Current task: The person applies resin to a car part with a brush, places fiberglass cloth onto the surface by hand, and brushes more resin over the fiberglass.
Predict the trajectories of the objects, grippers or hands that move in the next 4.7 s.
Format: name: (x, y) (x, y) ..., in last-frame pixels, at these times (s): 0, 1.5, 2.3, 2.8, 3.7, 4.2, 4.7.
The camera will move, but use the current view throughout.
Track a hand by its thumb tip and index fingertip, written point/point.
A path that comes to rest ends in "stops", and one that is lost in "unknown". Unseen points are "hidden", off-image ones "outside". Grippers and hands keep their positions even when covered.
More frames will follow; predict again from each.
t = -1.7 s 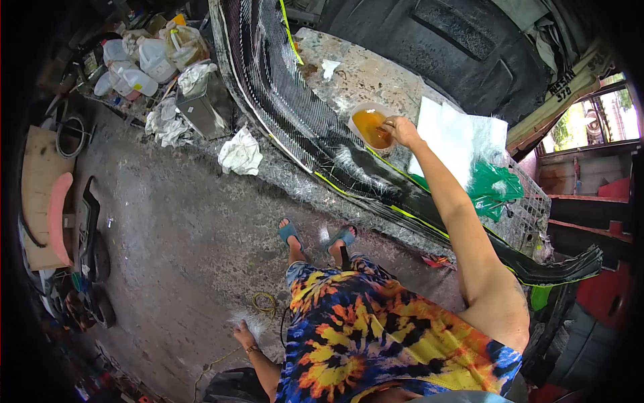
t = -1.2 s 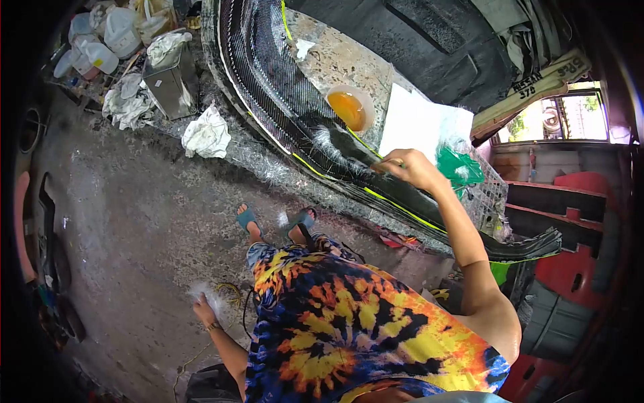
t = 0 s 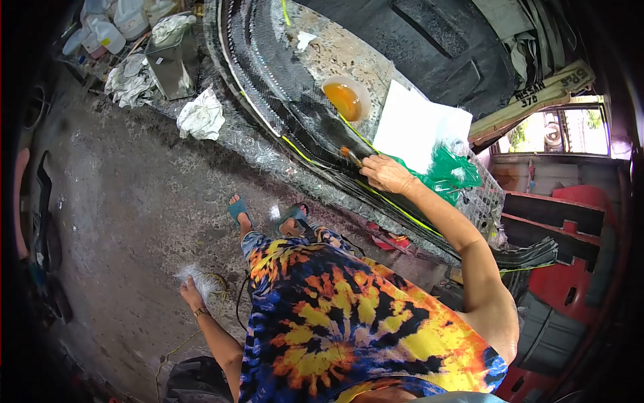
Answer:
wooden-handled paintbrush: (352, 157) (379, 173) (388, 182) (372, 174) (411, 178) (362, 111) (396, 168)
frayed white fiberglass tuft: (195, 279) (186, 280) (152, 189) (141, 161) (147, 180) (147, 228) (153, 189)
left hand: (188, 275)/(183, 280) (183, 270)/(181, 275) (152, 182)/(144, 184) (143, 154)/(136, 160) (147, 174)/(138, 175) (145, 222)/(141, 226) (155, 188)/(147, 193)
right hand: (371, 181)/(369, 174) (381, 182)/(380, 174) (375, 184)/(383, 183) (371, 181)/(373, 174) (412, 183)/(411, 176) (363, 109)/(364, 112) (396, 171)/(396, 167)

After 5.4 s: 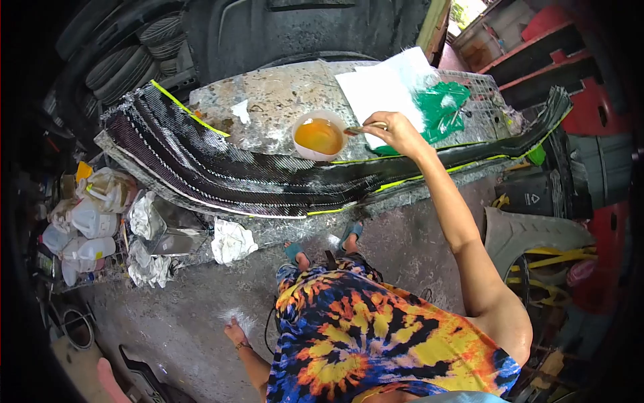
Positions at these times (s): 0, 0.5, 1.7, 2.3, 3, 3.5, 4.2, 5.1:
wooden-handled paintbrush: (362, 129) (351, 130) (376, 175) (321, 179) (280, 176) (259, 176) (338, 119) (317, 187)
frayed white fiberglass tuft: (235, 318) (247, 334) (243, 322) (247, 325) (247, 324) (248, 325) (249, 343) (230, 324)
left hand: (231, 316)/(229, 320) (244, 332)/(241, 336) (239, 321)/(235, 326) (244, 323)/(242, 329) (245, 325)/(245, 330) (242, 323)/(240, 329) (245, 338)/(243, 342) (229, 320)/(224, 325)
right hand: (366, 133)/(365, 130) (356, 130)/(354, 128) (385, 178)/(381, 173) (315, 184)/(322, 182) (273, 184)/(282, 181) (252, 173)/(262, 169) (340, 120)/(336, 117) (327, 190)/(322, 188)

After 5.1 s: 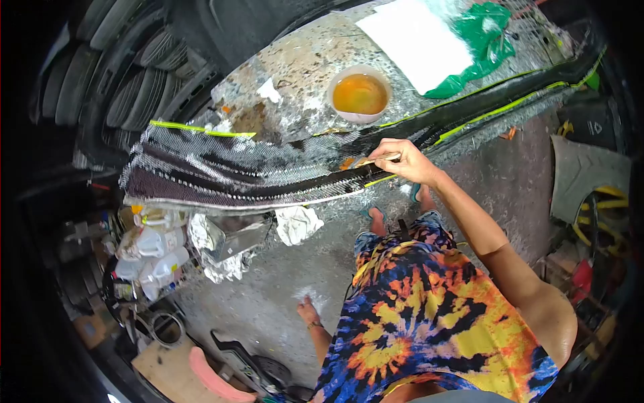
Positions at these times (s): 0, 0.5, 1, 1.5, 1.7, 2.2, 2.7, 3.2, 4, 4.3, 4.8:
wooden-handled paintbrush: (365, 161) (422, 142) (419, 148) (457, 125) (484, 119) (449, 109) (385, 88) (372, 75) (396, 92) (401, 90) (401, 90)
frayed white fiberglass tuft: (308, 298) (284, 285) (271, 253) (307, 217) (321, 198) (343, 162) (302, 171) (286, 282) (311, 282) (334, 215) (502, 35)
left hand: (306, 295)/(303, 299) (283, 287)/(282, 288) (270, 262)/(268, 264) (300, 225)/(294, 218) (320, 204)/(311, 192) (338, 173)/(327, 173) (292, 186)/(283, 179) (280, 287)/(280, 288) (311, 284)/(312, 286) (337, 226)/(327, 216) (480, 99)/(466, 84)
right hand: (377, 163)/(371, 161) (431, 146)/(426, 143) (427, 144)/(424, 149) (465, 122)/(462, 124) (492, 116)/(489, 116) (445, 120)/(435, 116) (389, 110)/(379, 96) (378, 71)/(375, 70) (403, 91)/(400, 84) (410, 200)/(387, 159) (506, 30)/(503, 28)

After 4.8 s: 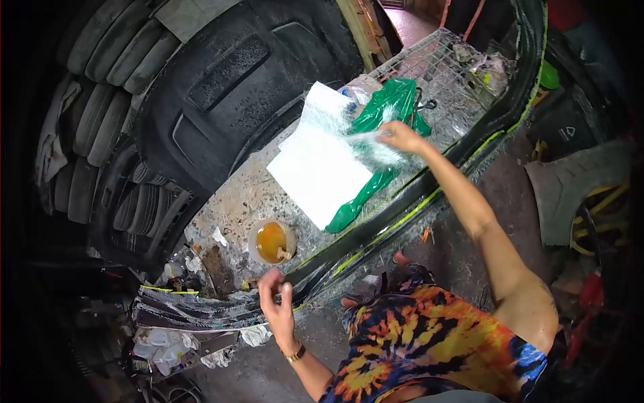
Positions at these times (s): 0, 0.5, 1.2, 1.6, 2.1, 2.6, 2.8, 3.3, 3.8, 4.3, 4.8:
large white fiberglass mat sheet: (327, 113) (323, 114) (326, 138) (331, 125) (322, 148) (316, 146) (299, 130) (341, 152) (345, 151) (351, 152) (345, 152)
small fiberglass mat patch: hidden hidden hidden hidden hidden hidden hidden hidden hidden (325, 129) (350, 86)
left hand: (288, 286)/(280, 275) (317, 285)/(312, 279) (300, 134)/(292, 113) (323, 127)/(319, 126) (311, 138)/(307, 140) (273, 129)/(271, 131) (242, 111)/(251, 122) (290, 163)/(282, 167) (307, 156)/(303, 171) (309, 152)/(310, 167) (314, 174)/(301, 169)
right hand: (377, 141)/(378, 137) (344, 105)/(333, 93) (357, 123)/(347, 115) (357, 98)/(338, 79) (328, 121)/(334, 120) (316, 129)/(310, 114) (308, 137)/(306, 132) (305, 146)/(293, 132) (293, 145)/(298, 142) (311, 114)/(320, 121) (343, 67)/(344, 76)

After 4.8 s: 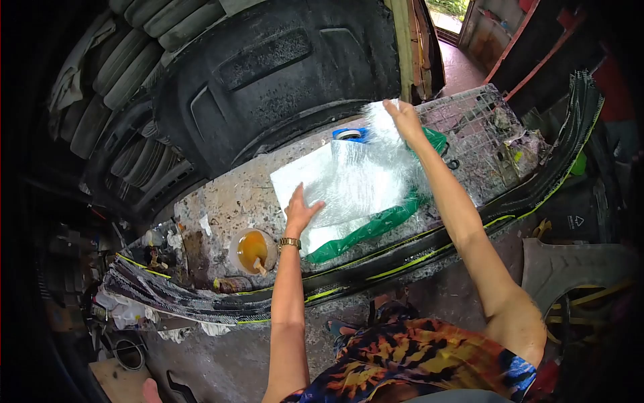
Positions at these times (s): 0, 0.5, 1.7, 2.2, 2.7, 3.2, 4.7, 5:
large white fiberglass mat sheet: (357, 183) (340, 210) (340, 210) (340, 210) (340, 210) (340, 210) (360, 180) (358, 181)
small fiberglass mat patch: (384, 123) (353, 271) (275, 299) (286, 296) (282, 301) (285, 297) hidden hidden
left hand: (320, 198)/(308, 188) (341, 290)/(345, 289) (267, 308)/(264, 307) (279, 306)/(274, 309) (269, 314)/(265, 316) (275, 315)/(276, 306) (300, 202)/(294, 196) (313, 192)/(314, 192)
right hand: (385, 102)/(382, 111) (374, 260)/(376, 248) (295, 297)/(299, 293) (305, 295)/(308, 293) (305, 294)/(310, 294) (304, 295)/(309, 294) (331, 196)/(328, 185) (331, 183)/(326, 162)

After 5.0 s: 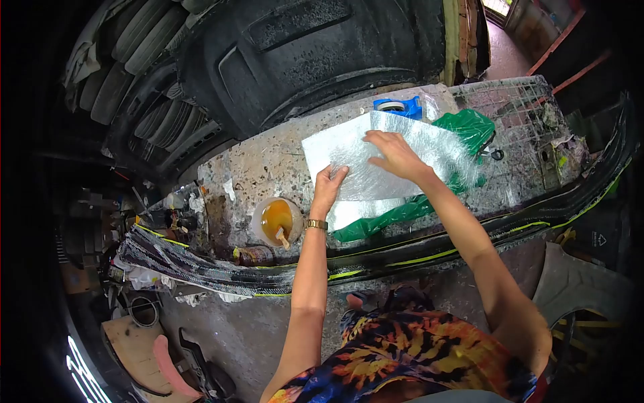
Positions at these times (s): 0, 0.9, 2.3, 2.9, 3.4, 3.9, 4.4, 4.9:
large white fiberglass mat sheet: (401, 161) (405, 161) (397, 161) (398, 160) (399, 165) (371, 168) (382, 178) (356, 128)
narrow fiberglass mat strip: hidden hidden hidden hidden (321, 148) (277, 144) (316, 295) (244, 347)
left hand: (348, 167)/(349, 166) (338, 161)/(347, 165) (326, 139)/(325, 161) (333, 150)/(332, 159) (326, 146)/(325, 156) (268, 141)/(275, 146) (310, 312)/(301, 308) (244, 373)/(242, 376)
right hand: (369, 160)/(366, 136) (370, 150)/(382, 152) (377, 167)/(377, 158) (356, 172)/(363, 162) (338, 186)/(337, 169) (368, 174)/(375, 159) (362, 144)/(371, 132) (394, 79)/(404, 74)

